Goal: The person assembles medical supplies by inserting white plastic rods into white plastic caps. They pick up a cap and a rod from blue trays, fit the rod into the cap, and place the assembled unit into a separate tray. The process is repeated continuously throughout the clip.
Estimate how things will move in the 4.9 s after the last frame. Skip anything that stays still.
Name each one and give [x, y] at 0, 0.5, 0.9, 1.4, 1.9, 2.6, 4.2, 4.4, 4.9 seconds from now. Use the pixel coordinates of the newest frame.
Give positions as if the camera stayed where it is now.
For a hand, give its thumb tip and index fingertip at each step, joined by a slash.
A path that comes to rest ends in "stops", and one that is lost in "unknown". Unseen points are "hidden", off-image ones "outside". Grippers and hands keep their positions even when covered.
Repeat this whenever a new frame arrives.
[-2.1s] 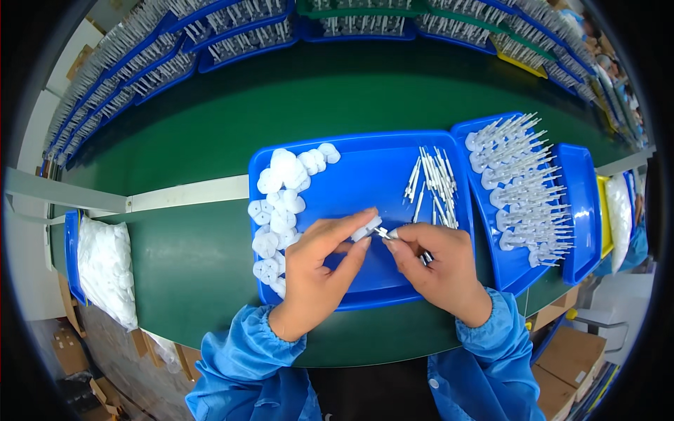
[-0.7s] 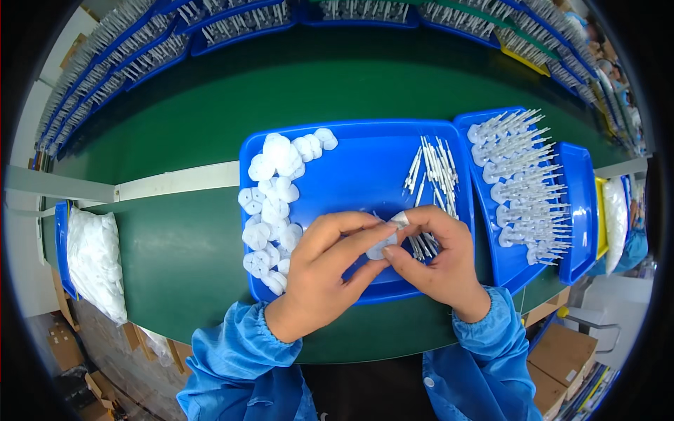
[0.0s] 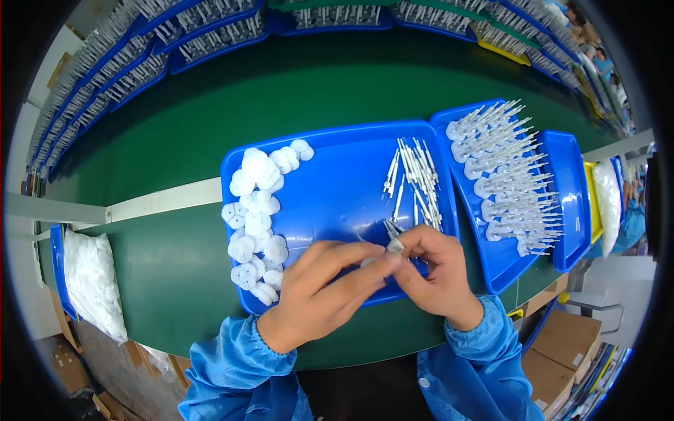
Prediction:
white plastic cap: [377, 267] [341, 238] [339, 230] [343, 231] [346, 235] [346, 243] [347, 259] [351, 243] [342, 238]
white plastic rod: [362, 242] [348, 269] [358, 265] [366, 255] [370, 261] [365, 259] [334, 302] [333, 281] [346, 277]
white plastic rod: hidden hidden [381, 242] [371, 238] [379, 240] [360, 238] [353, 295] [351, 274] [367, 267]
bunch of white plastic rods: [398, 232] [409, 244] [404, 247] [404, 252] [400, 251] hidden [401, 245] [401, 245] [407, 255]
left hand: [372, 281]/[387, 255] [337, 243]/[348, 215] [339, 243]/[342, 205] [340, 246]/[347, 214] [340, 249]/[351, 217] [343, 255]/[348, 225] [346, 263]/[351, 235] [339, 256]/[352, 221] [341, 256]/[349, 211]
right hand: [386, 263]/[389, 248] [390, 187]/[386, 182] [367, 241]/[372, 229] [362, 247]/[365, 234] [361, 243]/[367, 235] [361, 248]/[365, 237] [407, 194]/[406, 179] [397, 206]/[400, 188] [379, 250]/[378, 236]

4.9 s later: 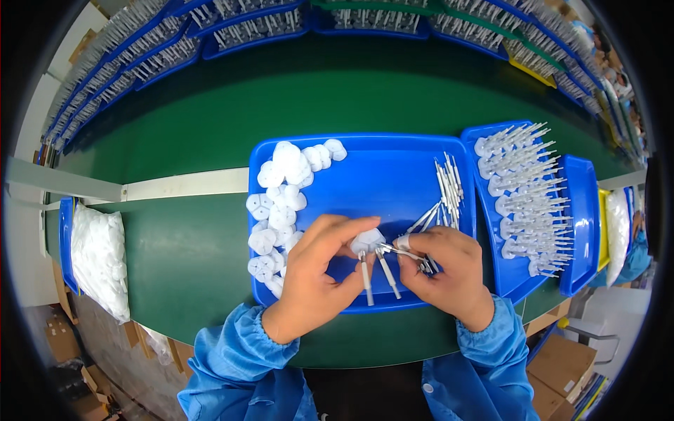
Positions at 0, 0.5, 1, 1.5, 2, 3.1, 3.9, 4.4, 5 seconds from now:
white plastic cap: [366, 241] [366, 236] [378, 236] [375, 244] [378, 248] [391, 255] [380, 258] [519, 274] hidden
white plastic rod: [366, 280] [372, 276] [382, 276] [383, 271] [403, 279] [373, 233] hidden hidden hidden
white plastic rod: [389, 273] [381, 267] [388, 269] [388, 268] hidden [376, 219] hidden hidden hidden
white plastic rod: [405, 254] [401, 259] [394, 248] [388, 244] [399, 247] [385, 221] hidden hidden hidden
bunch of white plastic rods: [427, 264] [426, 273] [424, 264] [423, 263] [423, 262] [429, 260] [413, 254] [404, 251] [404, 251]
left hand: [363, 259]/[377, 215] [347, 256]/[371, 222] [359, 258]/[382, 227] [358, 260]/[378, 231] [382, 268]/[385, 223] [361, 268]/[392, 226] [368, 258]/[385, 237] [343, 287]/[354, 280] [345, 290]/[357, 285]
right hand: [400, 257]/[402, 243] [396, 265]/[397, 251] [387, 261]/[394, 255] [386, 253]/[395, 248] [389, 253]/[396, 240] [399, 269]/[401, 251] [394, 264]/[397, 255] [513, 279]/[519, 277] [434, 254]/[439, 252]

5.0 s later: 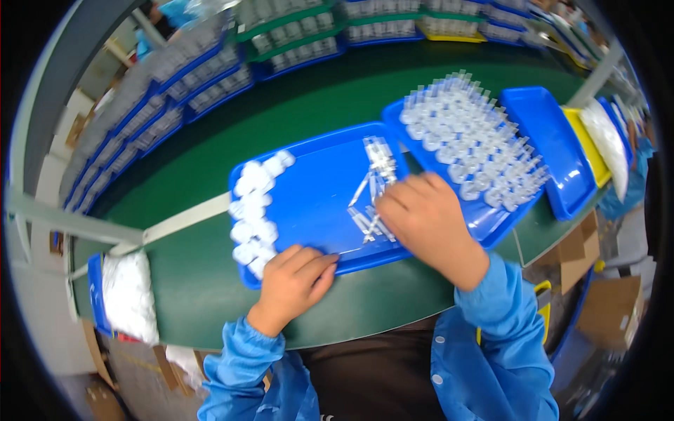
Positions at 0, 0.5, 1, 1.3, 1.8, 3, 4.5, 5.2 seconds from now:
white plastic cap: hidden hidden [317, 202] [318, 211] [315, 210] [335, 213] [337, 231] [312, 210]
white plastic rod: hidden [342, 204] [345, 205] [347, 217] [345, 220] [342, 206] [338, 257] [336, 232]
bunch of white plastic rods: [368, 223] [374, 216] [383, 208] [383, 224] [374, 229] hidden [372, 226] [373, 217]
left hand: [324, 267]/[331, 259] [275, 243]/[279, 220] [309, 222]/[307, 202] [317, 224]/[311, 193] [318, 221]/[320, 197] [339, 228]/[332, 197] [339, 246]/[333, 217] [316, 224]/[311, 193]
right hand: [389, 215]/[391, 211] [346, 208]/[343, 200] [343, 213]/[340, 199] [345, 223]/[341, 210] [343, 224]/[339, 211] [343, 211]/[346, 207] [393, 231]/[385, 217] [344, 223]/[338, 209]

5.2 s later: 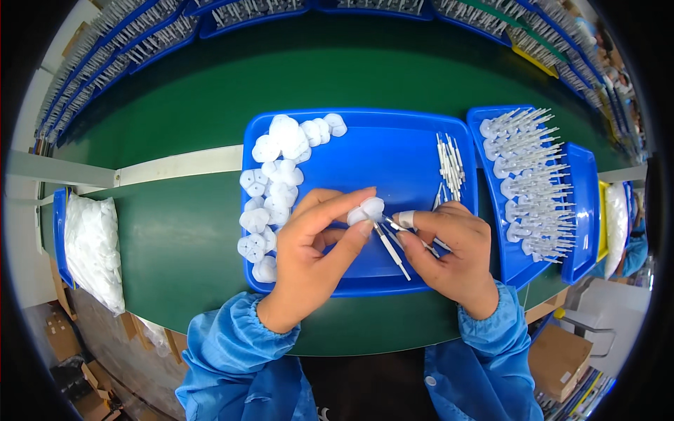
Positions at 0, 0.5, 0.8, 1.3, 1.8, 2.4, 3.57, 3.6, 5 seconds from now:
white plastic cap: [366, 212] [373, 219] [379, 223] [375, 229] [373, 234] [384, 242] [372, 230] [371, 227] [382, 233]
white plastic rod: [392, 252] [394, 246] [395, 258] [388, 246] [377, 229] [364, 208] [378, 273] [376, 270] [394, 267]
white plastic rod: [408, 234] [406, 234] [398, 227] [388, 224] [383, 219] [378, 211] [398, 264] stops
bunch of white plastic rods: [439, 245] [434, 248] [429, 247] [431, 242] [433, 237] [425, 242] [435, 247] stops
left hand: [365, 230]/[371, 190] [361, 233]/[375, 202] [364, 239]/[385, 207] [364, 244]/[377, 214] [374, 254]/[382, 213] [374, 255]/[396, 223] [361, 252]/[385, 196] [360, 252]/[382, 196] [364, 247]/[386, 217]
right hand: [399, 237]/[401, 222] [395, 239]/[397, 227] [389, 240]/[395, 236] [384, 237]/[394, 229] [396, 237]/[402, 214] [390, 254]/[394, 229] [401, 244]/[405, 230] [401, 245]/[404, 230] [390, 245]/[399, 239]

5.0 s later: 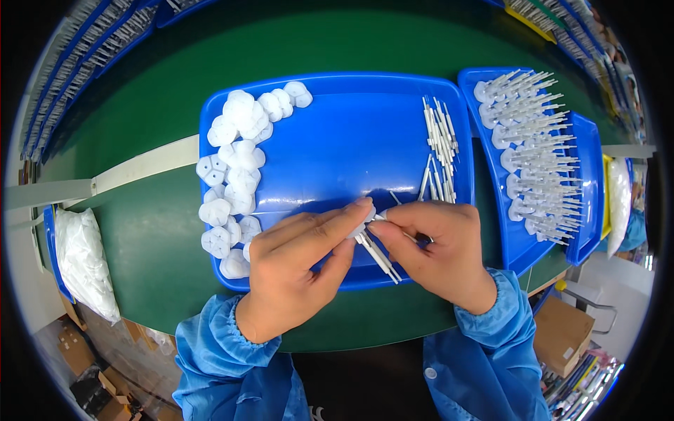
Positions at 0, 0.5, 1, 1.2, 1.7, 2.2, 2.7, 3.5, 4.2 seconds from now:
white plastic cap: [361, 221] [360, 222] [369, 229] [372, 231] [363, 232] hidden hidden hidden [381, 255]
white plastic rod: [378, 260] [383, 260] [356, 209] [345, 189] [356, 188] hidden hidden hidden hidden
white plastic rod: [383, 257] [387, 256] [373, 211] [367, 193] [375, 189] hidden hidden hidden hidden
white plastic rod: [401, 232] [376, 214] hidden hidden hidden hidden hidden hidden hidden
left hand: [343, 237]/[365, 203] [346, 242]/[362, 201] [358, 246]/[372, 205] [354, 247]/[376, 210] [336, 250]/[349, 183] [339, 246]/[350, 201] [314, 228]/[317, 210] [322, 239]/[317, 224] [324, 260]/[333, 252]
right hand: [373, 234]/[383, 226] [374, 227]/[383, 217] [385, 238]/[384, 203] [382, 245]/[381, 206] [386, 236]/[388, 218] [334, 226]/[347, 210] [322, 220]/[333, 204] [316, 199]/[322, 194] [397, 265]/[402, 260]

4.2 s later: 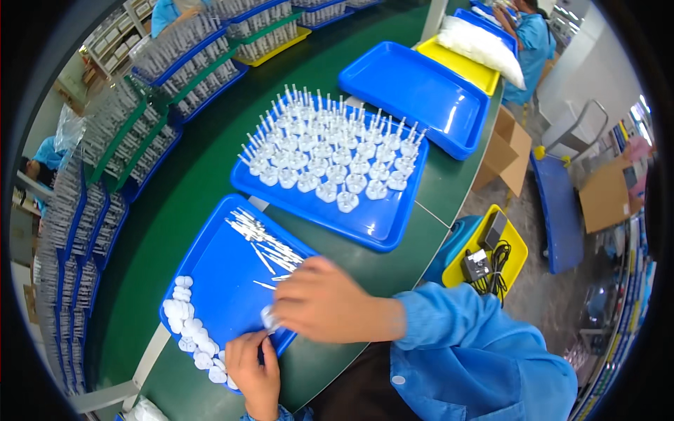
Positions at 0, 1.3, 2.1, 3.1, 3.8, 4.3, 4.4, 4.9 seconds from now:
white plastic cap: hidden hidden [221, 308] [215, 306] [228, 310] [232, 308] [233, 310] [240, 313]
white plastic rod: hidden [270, 282] [240, 304] [238, 298] [234, 301] [250, 298] [243, 301] [224, 300]
left hand: [266, 341]/[263, 333] [257, 368]/[245, 349] [222, 314]/[212, 297] [226, 319]/[206, 298] [237, 323]/[217, 303] [251, 322]/[219, 301] [250, 322]/[218, 303] [252, 322]/[225, 309]
right hand: [291, 315]/[287, 310] [283, 290]/[272, 287] [243, 308]/[231, 304] [245, 306]/[234, 296] [240, 304]/[238, 297] [246, 306]/[235, 298] [245, 306]/[229, 295] [250, 315]/[231, 300]

